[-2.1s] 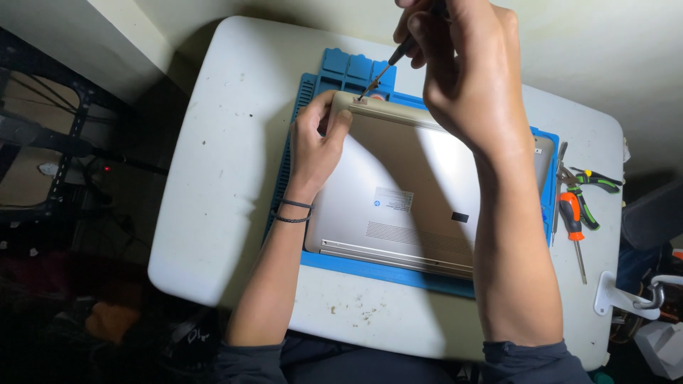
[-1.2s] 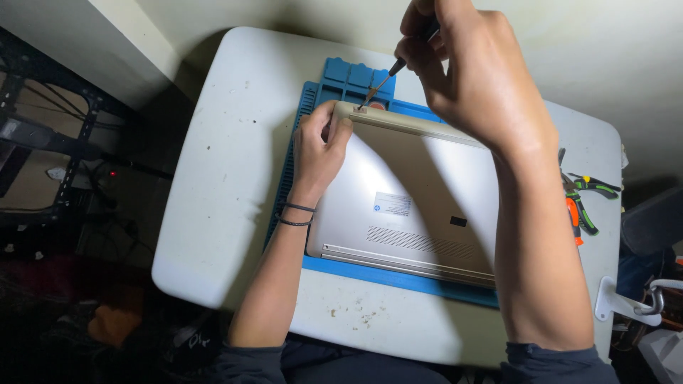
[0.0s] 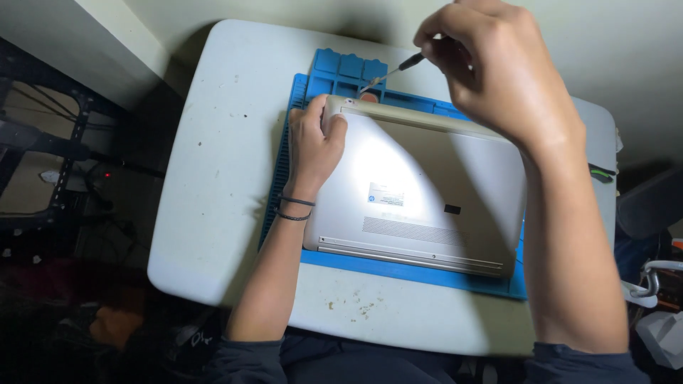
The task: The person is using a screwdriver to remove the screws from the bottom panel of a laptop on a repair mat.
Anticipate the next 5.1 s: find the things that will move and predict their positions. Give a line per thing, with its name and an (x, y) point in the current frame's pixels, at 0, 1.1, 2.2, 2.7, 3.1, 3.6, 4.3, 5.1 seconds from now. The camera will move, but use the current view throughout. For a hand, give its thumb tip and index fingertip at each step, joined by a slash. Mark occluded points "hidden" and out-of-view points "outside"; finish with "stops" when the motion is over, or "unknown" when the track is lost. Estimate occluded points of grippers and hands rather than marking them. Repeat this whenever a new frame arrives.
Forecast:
thin black precision screwdriver with blue cap: (410, 62) (523, 202) (524, 213) stops
orange-handled screwdriver: (570, 214) (570, 214) (562, 190) (459, 93) (390, 58) (379, 53) (286, 60) hidden
left hand: (336, 117)/(332, 103) (359, 130)/(329, 104) (363, 135)/(327, 98) (365, 139)/(345, 106) (361, 134)/(342, 113) (362, 135)/(342, 114) (357, 140)/(338, 114) (306, 125)/(294, 142)
right hand: (448, 46)/(423, 48) (533, 216)/(528, 216) (561, 190)/(574, 199) (487, 74)/(491, 66) (407, 44)/(411, 13) (393, 37)/(388, 6) (344, 74)/(334, 76) (367, 96)/(353, 101)

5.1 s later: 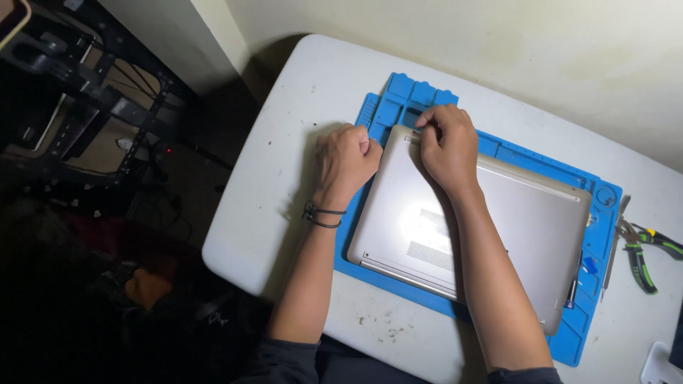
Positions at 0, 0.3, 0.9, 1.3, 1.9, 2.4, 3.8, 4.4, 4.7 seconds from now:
thin black precision screwdriver with blue cap: (576, 275) (576, 275) (576, 275) (576, 275) (576, 275) (580, 260) (534, 132) (508, 102) (498, 101)
left hand: (368, 142)/(355, 157) (372, 144)/(361, 158) (357, 151)/(348, 165) (371, 148)/(365, 163) (369, 146)/(362, 160) (371, 143)/(359, 158) (416, 144)/(413, 126) stops
right hand: (434, 125)/(419, 128) (438, 127)/(424, 128) (617, 234)/(619, 226) (614, 262)/(626, 261) (606, 260)/(621, 258) (585, 261)/(594, 260) (561, 125)/(588, 137) (563, 71)/(547, 85) (541, 69)/(537, 76)

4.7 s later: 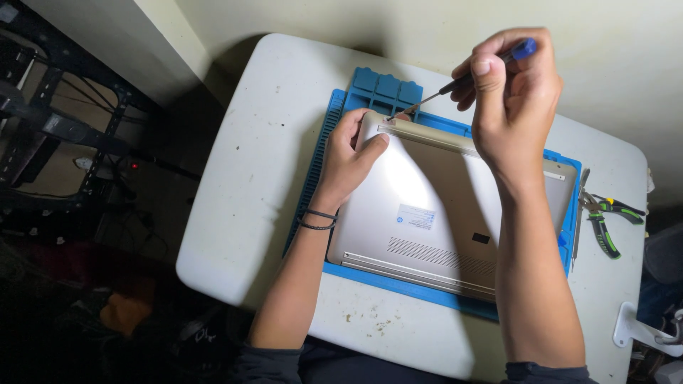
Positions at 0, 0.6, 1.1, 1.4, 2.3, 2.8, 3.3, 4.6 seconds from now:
thin black precision screwdriver with blue cap: (454, 85) (443, 52) (426, 72) (422, 62) (406, 60) (416, 68) (430, 56) (426, 70)
left hand: (384, 137)/(379, 119) (387, 136)/(380, 118) (388, 135)/(381, 118) (390, 136)/(383, 117) (391, 130)/(383, 115) (385, 134)/(378, 119) (387, 133)/(379, 120) (387, 136)/(367, 130)
right hand: (489, 50)/(487, 59) (481, 39)/(464, 41) (486, 59)/(443, 61) (483, 54)/(437, 52) (407, 6)/(430, 29) (441, 2)/(465, 23) (461, 12)/(479, 26) (442, 35)/(434, 34)

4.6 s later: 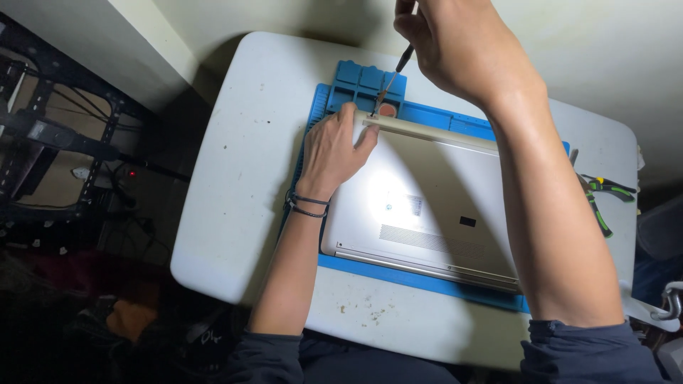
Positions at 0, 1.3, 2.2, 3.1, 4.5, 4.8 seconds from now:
thin black precision screwdriver with blue cap: (404, 59) (409, 67) (414, 65) (478, 131) (639, 134) (646, 130)
left hand: (373, 127)/(353, 123) (370, 130)/(353, 129) (370, 130)/(358, 115) (427, 144)/(433, 136) (383, 121)/(353, 113) (374, 108)/(362, 125)
right hand: (416, 22)/(408, 22) (429, 44)/(405, 38) (438, 45)/(418, 36) (513, 107)/(531, 103) outside outside

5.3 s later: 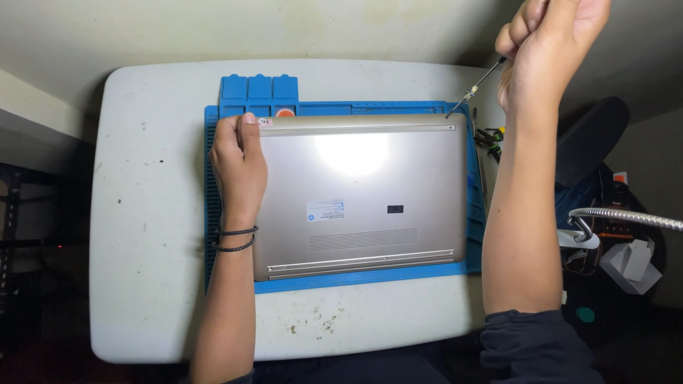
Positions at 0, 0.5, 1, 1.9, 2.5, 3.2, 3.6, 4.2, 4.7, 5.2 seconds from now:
thin black precision screwdriver with blue cap: (501, 61) (508, 53) (500, 53) (501, 47) (493, 56) (486, 64) (472, 59) (476, 65) (475, 69) (474, 76)
left hand: (246, 118)/(252, 132) (244, 119)/(250, 126) (243, 119)/(248, 127) (245, 121)/(251, 129) (247, 120)/(252, 131) (253, 122)/(258, 133) (256, 124)/(260, 134) (268, 131)/(254, 122) (278, 140)/(254, 121) (294, 149)/(264, 122)
right hand: outside/(562, 4) outside outside/(548, 15) outside outside (537, 27)/(519, 9) (507, 31)/(487, 14) (487, 26)/(503, 29) (503, 41)/(497, 30) (506, 65)/(489, 45)

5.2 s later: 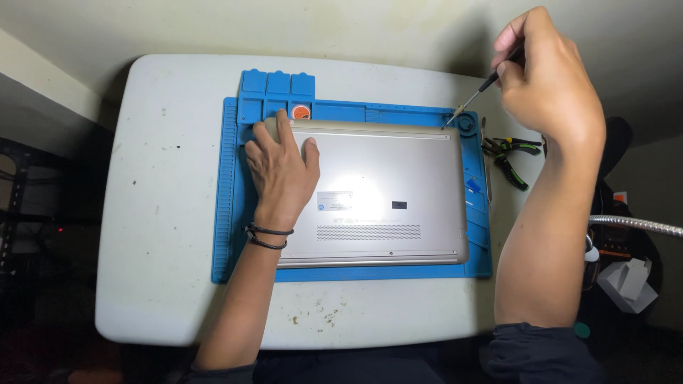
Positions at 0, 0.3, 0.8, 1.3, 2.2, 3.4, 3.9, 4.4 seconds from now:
thin black precision screwdriver with blue cap: (489, 81) (492, 81) (485, 84) (493, 90) (431, 110) (391, 158) (482, 169) (471, 171)
left hand: (309, 142)/(282, 114) (309, 140)/(273, 112) (302, 141)/(284, 119) (302, 142)/(284, 122) (343, 152)/(346, 129) (350, 159)/(360, 155) (281, 143)/(264, 119) (281, 147)/(260, 137)
right hand: (521, 72)/(505, 53) (520, 58)/(515, 53) (516, 77)/(504, 61) (530, 71)/(523, 57) (468, 71)/(487, 70) (402, 159)/(394, 158) (488, 181)/(486, 176) (475, 187)/(475, 175)

